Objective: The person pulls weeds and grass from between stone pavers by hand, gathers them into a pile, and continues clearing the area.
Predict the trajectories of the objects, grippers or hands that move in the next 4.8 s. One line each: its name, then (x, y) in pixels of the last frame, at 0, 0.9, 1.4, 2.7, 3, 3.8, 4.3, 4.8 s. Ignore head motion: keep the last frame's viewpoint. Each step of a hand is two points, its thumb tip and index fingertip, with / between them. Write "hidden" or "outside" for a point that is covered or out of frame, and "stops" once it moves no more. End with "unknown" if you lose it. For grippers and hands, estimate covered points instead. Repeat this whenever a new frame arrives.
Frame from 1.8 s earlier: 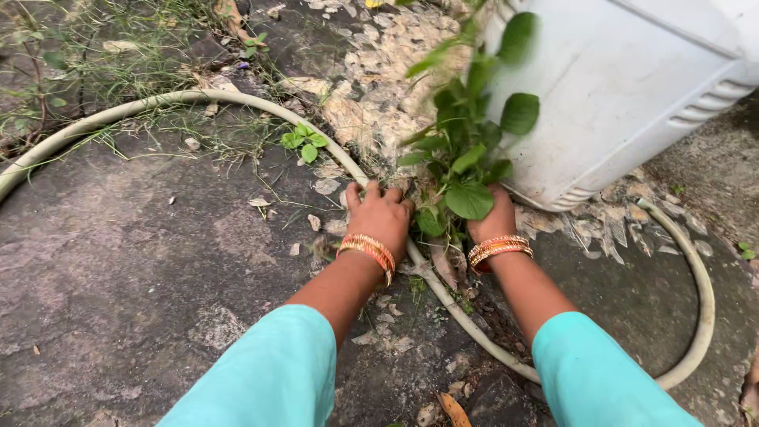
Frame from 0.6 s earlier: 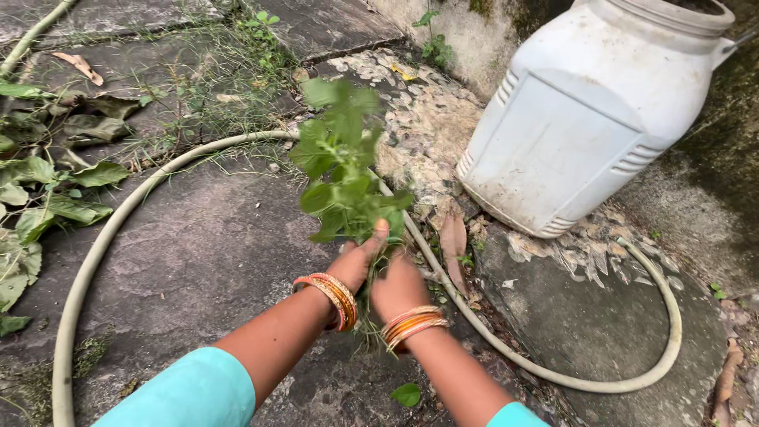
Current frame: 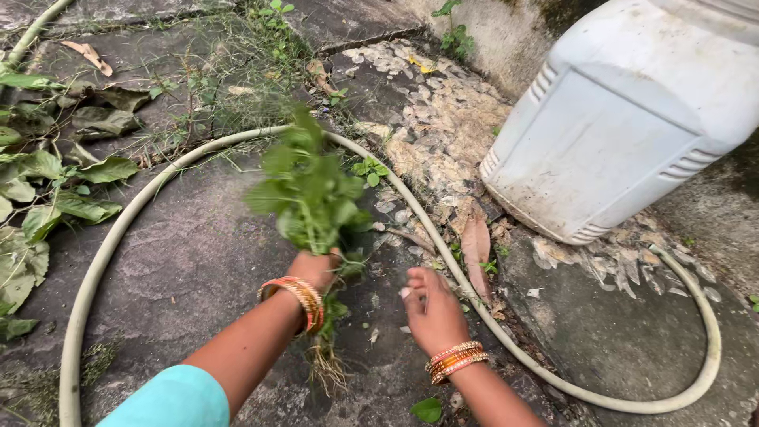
broad-leaved green weed with roots: (311, 208) (324, 193) (335, 198) (362, 201) (362, 204) (360, 200) (359, 194) (331, 191)
long dry reddish-brown leaf: (476, 247) (476, 247) (476, 247) (476, 247) (479, 220) (436, 288) (470, 286) (434, 304)
left hand: (334, 245)/(324, 256) (360, 236)/(352, 242) (372, 248)/(369, 253) (385, 264)/(381, 260) (388, 263)/(384, 257) (385, 257)/(384, 260) (380, 255)/(377, 256) (354, 253)/(353, 253)
right hand: (402, 289)/(407, 274) (437, 227)/(450, 206) (432, 181)/(428, 195) (449, 253)/(457, 238) (473, 230)/(471, 217) (451, 285)/(444, 282) (506, 262)/(508, 254) (430, 256)/(427, 241)

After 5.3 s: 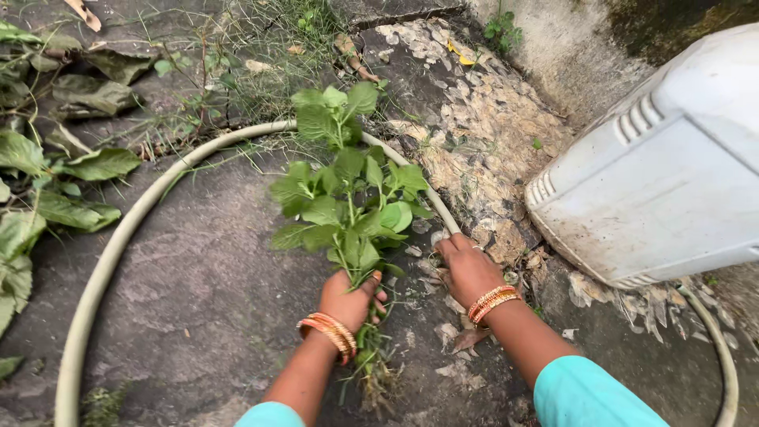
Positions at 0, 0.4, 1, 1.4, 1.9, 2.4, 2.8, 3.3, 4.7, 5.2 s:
broad-leaved green weed with roots: (349, 208) (354, 198) (369, 183) (337, 136) (275, 168) (302, 176) (306, 165) (241, 171) (323, 147) (293, 128)
tuft of thin green grass: hidden hidden (449, 142) (449, 142) (449, 142) (439, 140) (438, 156) (427, 122) (441, 137) (440, 109)
left hand: (380, 276)/(380, 279) (380, 269)/(377, 275) (386, 257)/(381, 260) (364, 217)/(359, 215) (332, 234)/(329, 236) (361, 234)/(357, 236) (369, 217)/(364, 219) (322, 215)/(321, 221) (382, 197)/(380, 197) (364, 179)/(355, 187)
right hand: (447, 270)/(440, 249) (444, 254)/(434, 244) (457, 217)/(450, 205) (481, 193)/(476, 178) (416, 195)/(429, 156) (416, 176)/(406, 163) (405, 190)/(404, 190) (389, 177)/(385, 143) (420, 191)/(410, 178) (420, 162)/(437, 133)

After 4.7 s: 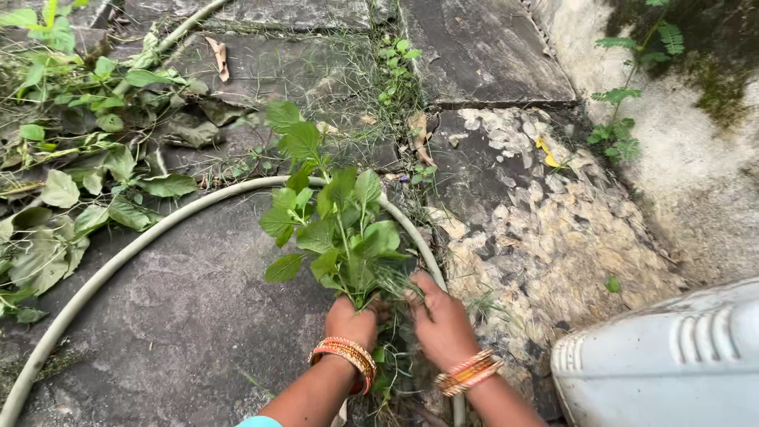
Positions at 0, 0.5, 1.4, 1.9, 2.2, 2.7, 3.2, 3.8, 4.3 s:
broad-leaved green weed with roots: (338, 225) (321, 197) (389, 177) (390, 182) (334, 153) (272, 169) (255, 232) (302, 155) (246, 156)
tuft of thin green grass: (401, 285) (453, 235) (426, 198) (428, 257) (412, 232) (360, 222) (364, 267) (424, 184) (431, 168)
left hand: (376, 296)/(376, 293) (369, 268)/(361, 271) (378, 253)/(375, 252) (389, 273)/(384, 261) (358, 242)/(350, 233) (332, 210)/(336, 216) (312, 279)/(312, 284) (351, 215)/(349, 221) (298, 220)/(286, 223)
right hand: (420, 305)/(418, 285) (450, 266)/(482, 241) (436, 219)/(437, 216) (442, 290)/(446, 267) (437, 253)/(424, 218) (373, 233)/(372, 244) (362, 311)/(368, 289) (429, 211)/(443, 190) (436, 172)/(432, 169)

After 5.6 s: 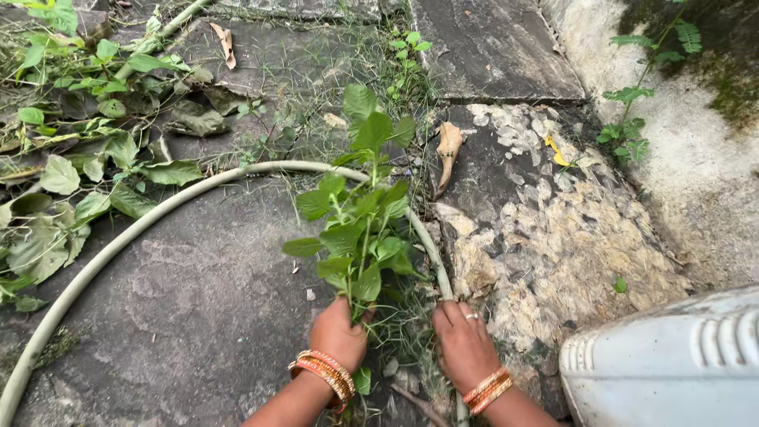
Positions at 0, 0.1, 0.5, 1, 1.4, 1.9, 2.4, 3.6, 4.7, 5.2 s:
broad-leaved green weed with roots: (362, 219) (365, 220) (406, 246) (400, 251) (468, 275) (392, 240) (431, 246) (430, 241) (237, 212) outside
tuft of thin green grass: (417, 323) (415, 326) (434, 333) (430, 326) (493, 347) (448, 397) (512, 324) (451, 335) (383, 313) (103, 264)
left hand: (370, 307)/(358, 298) (373, 311)/(360, 303) (393, 339)/(384, 322) (398, 340)/(385, 327) (430, 375)/(425, 355) (397, 325)/(382, 319) (428, 345)/(410, 309) (425, 336)/(421, 313) (224, 296)/(225, 275) outside
right hand: (451, 337)/(437, 311) (441, 348)/(434, 312) (452, 345)/(443, 320) (457, 336)/(453, 296) (522, 367)/(515, 319) outside/(471, 412) (521, 343)/(512, 350) (468, 335)/(458, 328) (431, 356)/(419, 309) (70, 321)/(130, 272)

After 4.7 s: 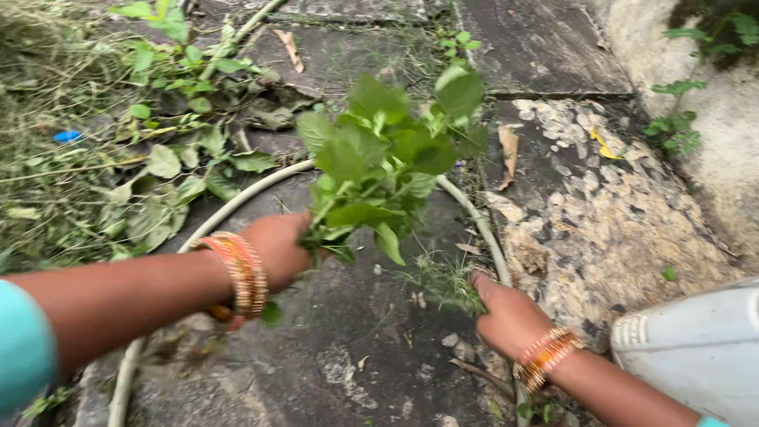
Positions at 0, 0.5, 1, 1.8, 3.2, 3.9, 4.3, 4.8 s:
broad-leaved green weed with roots: (374, 166) (41, 107) outside outside outside outside stops
tuft of thin green grass: (445, 282) (255, 211) (91, 173) (10, 193) hidden hidden hidden hidden
clump of wilted weed scraps: hidden hidden hidden hidden (91, 273) (91, 273) (86, 275) outside
left hand: (324, 253)/(320, 237) (71, 218)/(72, 216) outside outside (5, 251)/(37, 237) outside outside outside
right hand: (491, 320)/(477, 280) (239, 251)/(267, 222) (52, 210)/(118, 174) outside (128, 183)/(130, 174) (47, 207)/outside (127, 296)/(121, 253) (78, 250)/(72, 227)

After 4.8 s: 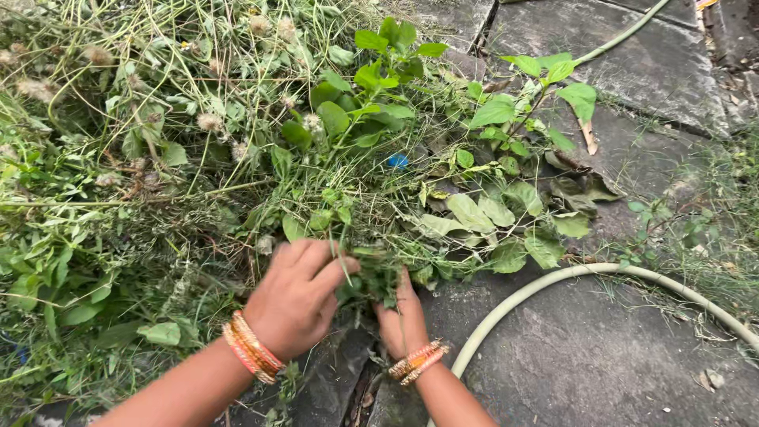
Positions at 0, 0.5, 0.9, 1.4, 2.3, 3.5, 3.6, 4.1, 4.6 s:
clump of wilted weed scraps: (371, 279) (384, 273) (379, 292) (276, 141) (281, 96) hidden hidden hidden hidden
left hand: (326, 294)/(352, 263) (369, 362)/(373, 287) (368, 376)/(366, 304) (271, 230)/(275, 140) (264, 192)/(273, 134) (388, 220)/(423, 172) (416, 215)/(426, 200) (470, 299)/(509, 276) (543, 297)/(558, 273)
right hand: (375, 294)/(377, 267) (385, 290)/(383, 276) (386, 325)/(403, 293) (294, 145)/(299, 112) (300, 178)/(284, 142) (442, 201)/(427, 185) (461, 205)/(447, 187) (558, 308)/(537, 240) (633, 327)/(630, 297)

